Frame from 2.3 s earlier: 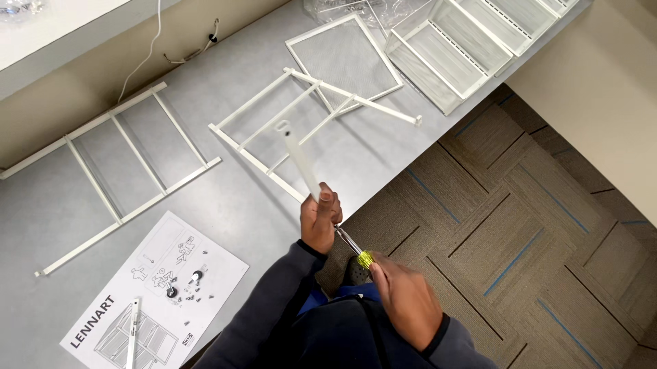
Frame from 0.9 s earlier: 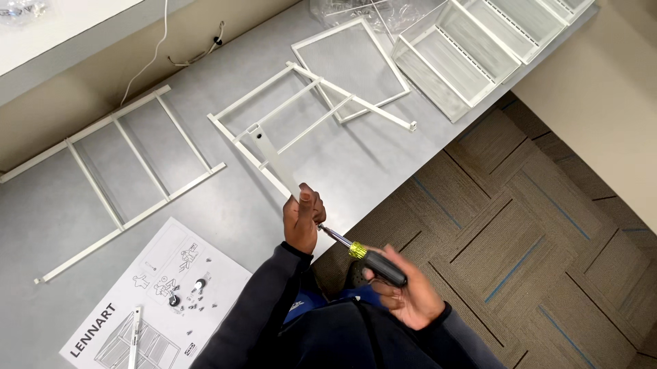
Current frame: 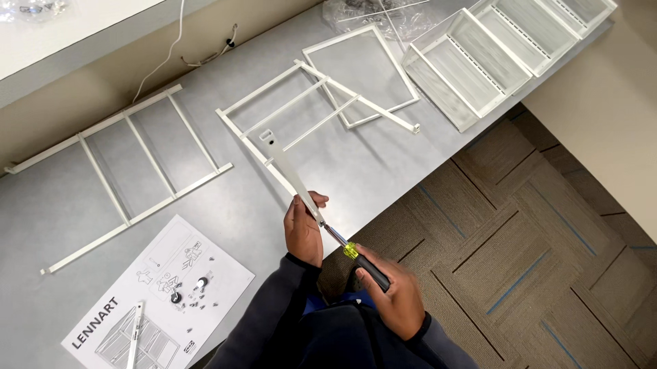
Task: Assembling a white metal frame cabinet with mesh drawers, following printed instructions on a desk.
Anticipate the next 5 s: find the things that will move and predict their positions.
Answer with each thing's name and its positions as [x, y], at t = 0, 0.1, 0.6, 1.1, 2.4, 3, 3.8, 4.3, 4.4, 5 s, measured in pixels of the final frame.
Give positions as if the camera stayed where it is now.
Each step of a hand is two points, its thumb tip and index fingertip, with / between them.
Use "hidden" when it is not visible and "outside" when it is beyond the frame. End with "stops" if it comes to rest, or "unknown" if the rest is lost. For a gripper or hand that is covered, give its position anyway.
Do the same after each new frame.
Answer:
yellow and black screwdriver: [351, 251] [349, 250] [339, 240] [331, 239] [343, 242] [337, 244] [338, 242] [339, 245] [341, 242] [345, 240]
short white metal bar: [293, 178] [287, 174] [286, 176] [309, 168] [288, 164] [288, 165] [299, 164] [304, 172] stops
white ladder-shaped side frame: [314, 127] [311, 127] [306, 124] [299, 127] [304, 123] stops
left hand: [295, 200]/[320, 203] [297, 201]/[314, 197] [296, 205]/[302, 198] [292, 193]/[295, 198] [298, 195]/[308, 208] [298, 194]/[308, 206] [306, 195]/[314, 204] stops
right hand: [359, 273]/[358, 247] [357, 270]/[356, 244] [346, 257]/[345, 236] [341, 251]/[336, 239] [365, 243]/[347, 250] [337, 261]/[341, 237] [352, 248]/[338, 240] [353, 251]/[338, 247] [344, 262]/[348, 238] [358, 245]/[349, 251]

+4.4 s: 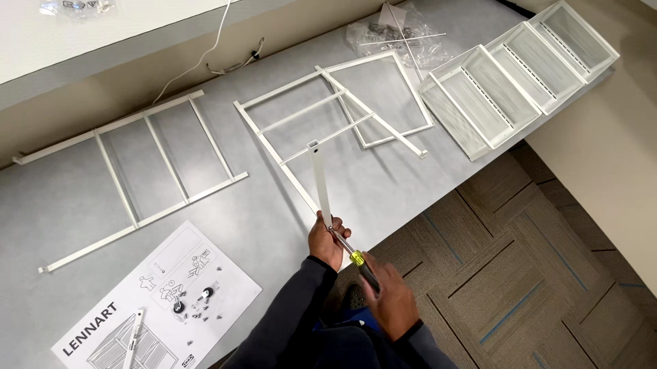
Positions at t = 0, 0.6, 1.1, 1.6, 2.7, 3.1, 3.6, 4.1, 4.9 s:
short white metal bar: [321, 186] [322, 187] [323, 190] [327, 194] [325, 198] [323, 200] stops
right hand: [360, 279]/[364, 255] [374, 262]/[364, 268] [385, 255]/[360, 268] [367, 265]/[349, 282] [362, 273]/[370, 275] [363, 273]/[362, 278] [363, 270]/[360, 283] [361, 269]/[358, 276] [366, 276]/[373, 279]

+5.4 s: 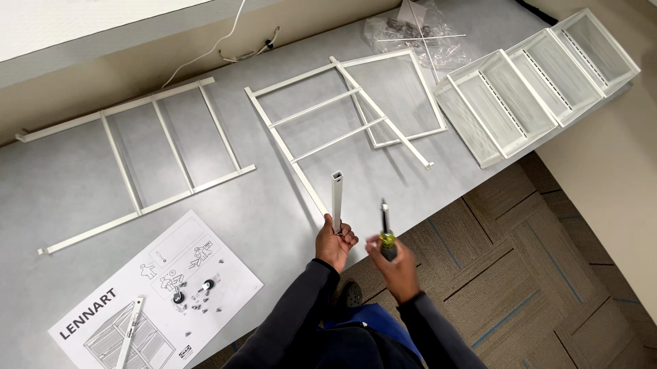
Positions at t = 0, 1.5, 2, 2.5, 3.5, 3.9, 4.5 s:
yellow and black screwdriver: [387, 237] [341, 217] [341, 218] [341, 212] [309, 242] [276, 270] [336, 257]
short white metal bar: [337, 203] [344, 231] [342, 233] [337, 229] [300, 234] [257, 272] [99, 363]
left hand: [326, 213]/[340, 226] [213, 270]/[226, 270] [271, 245]/[275, 242] [318, 240]/[324, 219] [298, 255]/[304, 253] [261, 284]/[264, 281] [105, 366]/[97, 359]
right hand: [368, 248]/[371, 247] [321, 238]/[335, 234] [321, 237]/[330, 230] [320, 232]/[330, 226] [295, 266]/[307, 265] [272, 297]/[280, 290] [333, 279]/[337, 275]

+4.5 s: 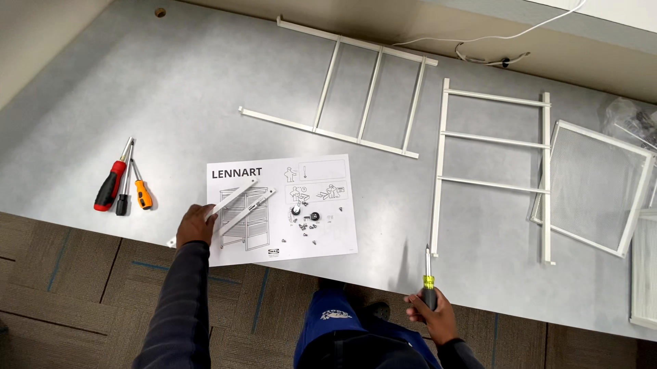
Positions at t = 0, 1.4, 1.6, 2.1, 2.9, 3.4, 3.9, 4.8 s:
yellow and black screwdriver: [428, 282] [474, 302] [503, 301] [566, 265] [536, 255] [515, 259] [452, 255] [356, 229]
short white metal bar: [216, 209] [222, 196] stops
white ladder-shaped side frame: [493, 184] [493, 184] [493, 184] [493, 184] [481, 189] [469, 193] stops
left hand: [215, 213]/[213, 205] [220, 193]/[222, 185] [288, 181]/[285, 178] [419, 234]/[405, 224] [410, 241]/[399, 233] [399, 240]/[390, 231] [459, 262]/[449, 255] [360, 238]/[351, 232]
right hand: [413, 297]/[418, 296] [458, 310]/[460, 310] [482, 308]/[486, 312] [534, 268]/[544, 273] [518, 264]/[522, 265] [508, 271]/[511, 271] [460, 274]/[452, 260] [425, 287]/[416, 284]

